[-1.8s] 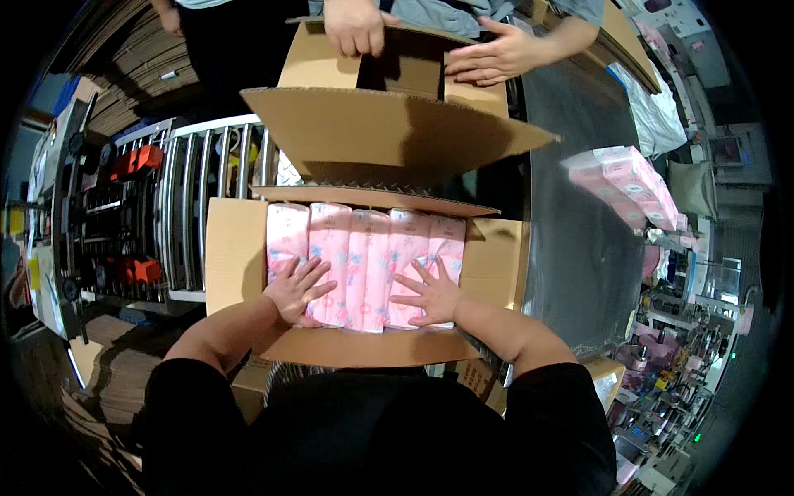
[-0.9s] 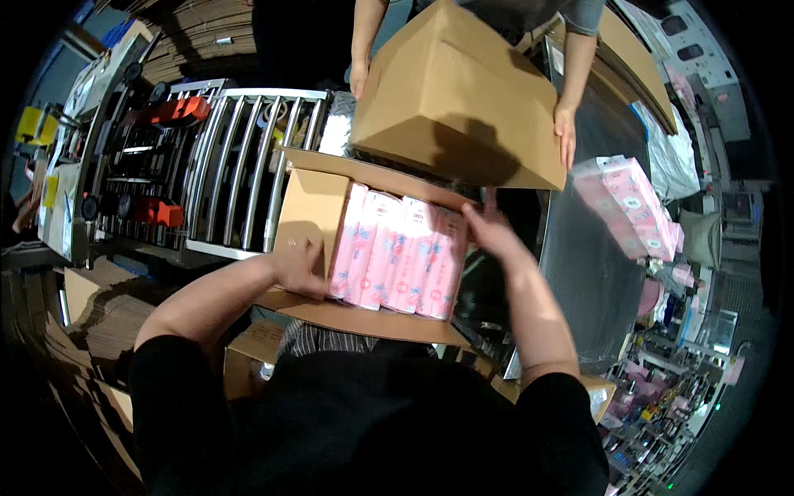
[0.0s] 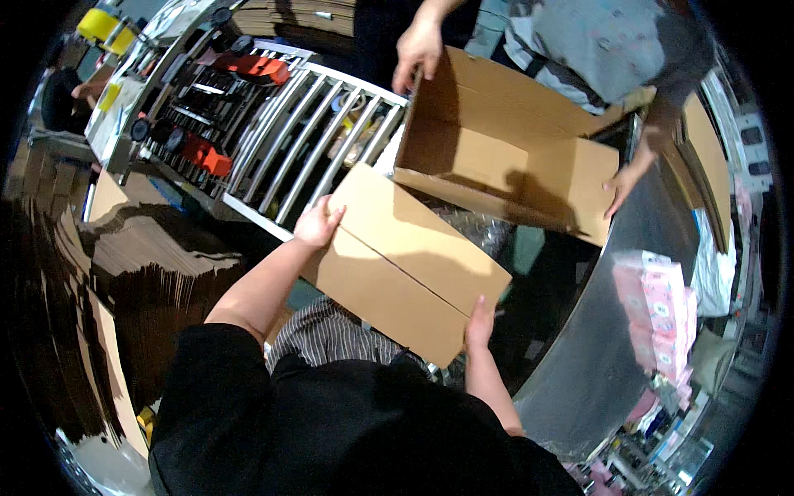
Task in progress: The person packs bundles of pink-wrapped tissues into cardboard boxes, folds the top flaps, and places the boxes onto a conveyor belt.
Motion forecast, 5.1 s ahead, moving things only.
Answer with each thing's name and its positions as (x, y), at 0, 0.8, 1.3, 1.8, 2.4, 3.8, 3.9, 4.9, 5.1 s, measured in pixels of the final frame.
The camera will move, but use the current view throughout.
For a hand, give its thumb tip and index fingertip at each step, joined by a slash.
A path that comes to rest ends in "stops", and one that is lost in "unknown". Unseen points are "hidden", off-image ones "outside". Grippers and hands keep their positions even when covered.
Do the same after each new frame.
cardboard box: (403, 264) (183, 89) (169, 106) (38, 252) (38, 252) hidden hidden hidden hidden
cardboard box: hidden hidden hidden hidden hidden (354, 315) (346, 306) (417, 314) (416, 316)
left hand: (345, 208)/(329, 196) (288, 146)/(264, 106) (251, 132)/(241, 102) (207, 239)/(203, 215) unknown
right hand: (482, 298)/(488, 292) (324, 117)/(349, 122) (304, 199)/(310, 178) (430, 281)/(427, 274) (421, 265)/(420, 253) (463, 341)/(485, 324) (465, 339)/(488, 315) (476, 303)/(483, 272) (445, 344)/(456, 311)

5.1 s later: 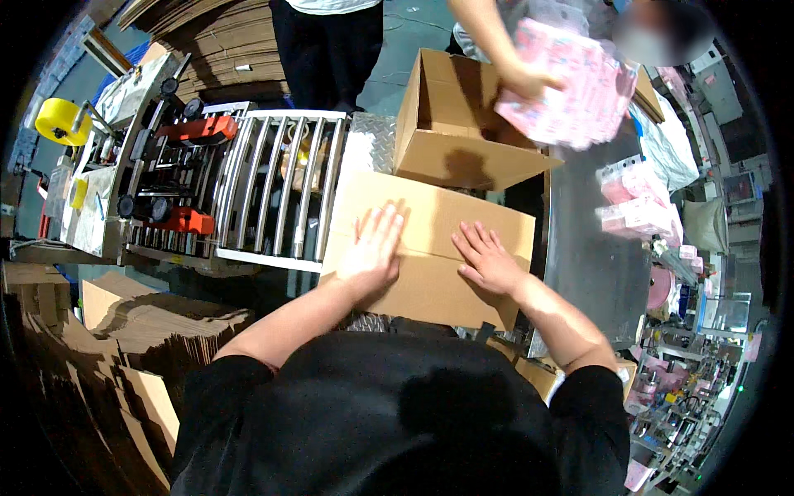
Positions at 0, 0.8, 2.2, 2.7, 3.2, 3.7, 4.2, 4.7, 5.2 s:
cardboard box: (432, 252) (456, 258) (412, 220) (408, 217) (412, 222) (429, 244) (432, 243) (439, 235) (461, 237)
small clear plastic packet: hidden hidden hidden (536, 377) (559, 350) (467, 231) (412, 259) stops
left hand: (394, 261)/(394, 218) (350, 215)/(346, 205) (294, 233)/(317, 219) (293, 230)/(313, 215) (305, 230)/(318, 212) (344, 232)/(331, 207) (352, 233)/(335, 207) (344, 234)/(326, 210) (356, 240)/(348, 240)
right hand: (464, 265)/(459, 236) (363, 250)/(373, 226) (546, 385)/(562, 372) (554, 379)/(555, 378) (588, 350)/(586, 343) (486, 235)/(476, 225) (484, 266)/(484, 255) (580, 309)/(501, 249) (648, 261)/(659, 219)

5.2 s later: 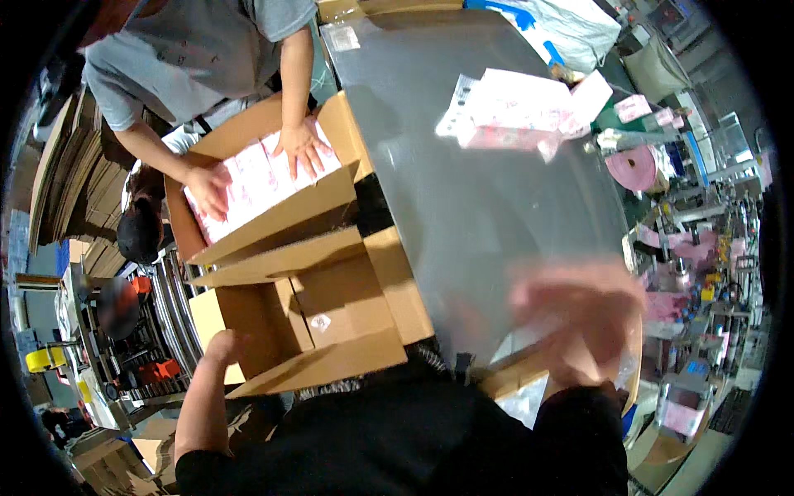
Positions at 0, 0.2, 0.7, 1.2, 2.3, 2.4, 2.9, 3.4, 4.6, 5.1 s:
cardboard box: (310, 312) (297, 294) stops
pink tissue pack: (515, 105) (527, 103) (432, 215) (444, 163) (438, 194) (434, 195) (437, 205) (431, 202) (218, 352) (254, 326)
pink tissue pack: (588, 99) (588, 99) (588, 99) (540, 123) (523, 183) (516, 184) (526, 187) (515, 187) (246, 332) (264, 311)
pink tissue pack: (631, 108) (631, 108) (631, 108) (631, 108) (631, 108) (631, 108) (631, 108) (631, 108) (286, 311) (297, 296)
pink tissue pack: hidden hidden (651, 76) (651, 76) (561, 135) (560, 178) (555, 228) (555, 228) (356, 278) (336, 281)
pink tissue pack: hidden hidden hidden hidden (649, 98) (649, 98) (649, 98) (589, 135) (381, 258) (340, 276)
left hand: (248, 343)/(246, 343) (316, 331)/(308, 324) (461, 256)/(462, 205) (478, 178)/(459, 146) (468, 209)/(457, 169) (466, 213)/(451, 171) (470, 272)/(465, 218) (466, 270)/(462, 216) (209, 299)/(227, 303) (289, 350)/(274, 306)
right hand: (503, 312)/(499, 216) (534, 120)/(543, 74) (494, 117)/(495, 81) (523, 199)/(544, 158) (559, 157)/(555, 156) (559, 220)/(558, 197) (578, 151)/(597, 139) (579, 183)/(580, 186) (388, 229)/(386, 226) (358, 296)/(332, 255)

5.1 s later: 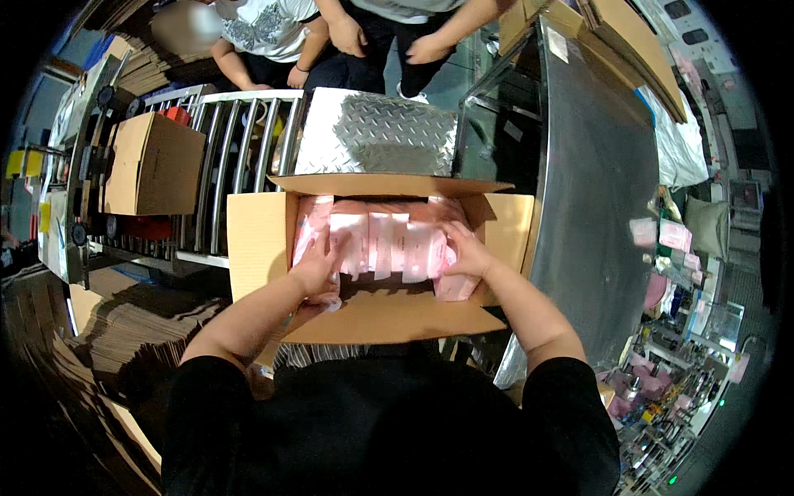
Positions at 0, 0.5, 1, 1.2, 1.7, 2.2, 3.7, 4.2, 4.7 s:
pink tissue pack: (454, 248) (450, 249) (443, 250) (442, 252) (436, 253) hidden hidden hidden hidden
pink tissue pack: (672, 236) (672, 236) (672, 236) (672, 236) (670, 220) (654, 241) (632, 183) (627, 195) (616, 195)
pink tissue pack: hidden hidden hidden hidden (697, 242) (697, 242) (638, 197) (638, 222) (630, 221)
pink tissue pack: hidden hidden hidden hidden (709, 267) (709, 267) (709, 267) (649, 239) (614, 229)
pink tissue pack: hidden hidden hidden hidden hidden (730, 295) (730, 295) (730, 295) (690, 275)
left hand: (332, 288)/(341, 234) (348, 280)/(361, 247) (350, 307)/(360, 279) (346, 280)/(330, 246) (351, 233)/(334, 222) (586, 270)/(600, 230) (614, 206)/(610, 168) (610, 224)/(615, 183) (604, 232)/(607, 187)
right hand: (441, 270)/(438, 218) (425, 282)/(403, 251) (414, 302)/(389, 288) (414, 281)/(400, 260) (626, 210)/(641, 204) (609, 231)/(613, 216) (610, 196)/(615, 176) (639, 210)/(640, 208) (623, 257)/(637, 251)

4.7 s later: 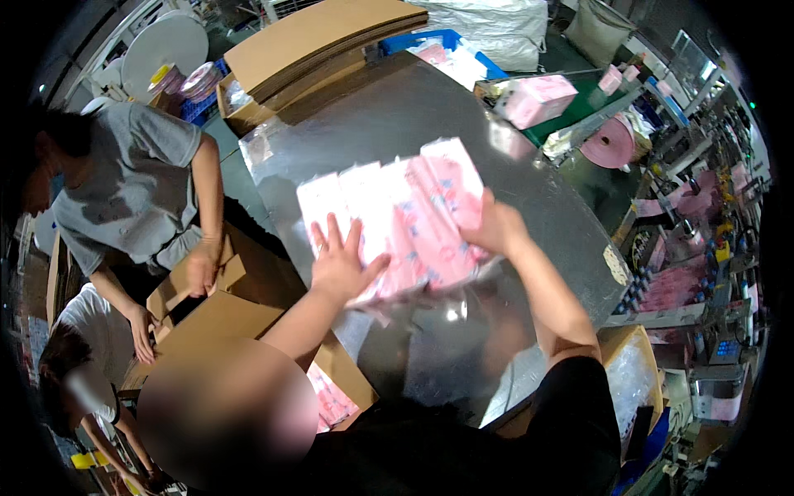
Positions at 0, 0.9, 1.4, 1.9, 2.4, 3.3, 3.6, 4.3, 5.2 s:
cardboard box: (335, 391) (335, 391) (335, 391) (335, 391) (335, 391) (226, 424) (231, 433) (200, 441) (192, 425)
pink tissue pack: (333, 238) (320, 301) (321, 328) (218, 443) (246, 421) (257, 414) (257, 414) hidden hidden
pink tissue pack: (378, 231) (368, 285) (379, 315) (237, 431) (262, 413) (273, 407) (273, 407) hidden hidden
pink tissue pack: (426, 223) (420, 280) (440, 301) (276, 413) (285, 402) (294, 397) (294, 397) (294, 397) hidden
pink tissue pack: (462, 198) (451, 256) (432, 325) (283, 409) (289, 405) (318, 385) (318, 384) hidden hidden
pink tissue pack: (537, 99) (504, 240) (526, 273) (334, 381) (325, 387) (343, 372) (340, 374) hidden hidden
left hand: (387, 261)/(352, 221) (292, 291)/(304, 277) (266, 322)/(312, 303) (196, 408)/(223, 406) (246, 456)/(235, 413) (232, 410)/(202, 399) (218, 436)/(219, 437) (250, 427)/(216, 419) (181, 400)/(176, 392)
right hand: (464, 232)/(488, 196) (517, 243)/(520, 197) (498, 255)/(490, 243) (319, 365)/(323, 356) (325, 375)/(328, 342) (339, 413)/(307, 399) (346, 329)/(331, 296) (252, 367)/(238, 344) (291, 377)/(299, 376)

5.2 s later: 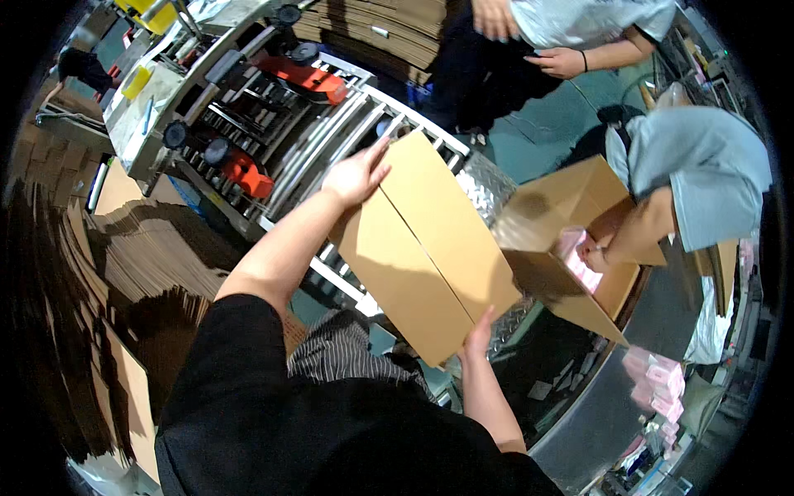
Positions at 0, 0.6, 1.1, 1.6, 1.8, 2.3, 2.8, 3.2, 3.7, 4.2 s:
cardboard box: (422, 248) (276, 123) (239, 144) (239, 144) (239, 144) (239, 144) hidden hidden hidden hidden
cardboard box: hidden hidden hidden hidden hidden hidden hidden (472, 392) (487, 379) (504, 365)
left hand: (391, 166)/(385, 143) (341, 196)/(333, 152) (314, 243)/(297, 211) unknown
right hand: (494, 311)/(479, 304) (354, 153)/(377, 153) (441, 325)/(440, 317) (467, 294)/(465, 282) (458, 296)/(455, 281) (458, 313)/(458, 292) (527, 407)/(594, 356) (532, 403)/(556, 392) (524, 450)/(526, 447) (483, 412)/(484, 406)

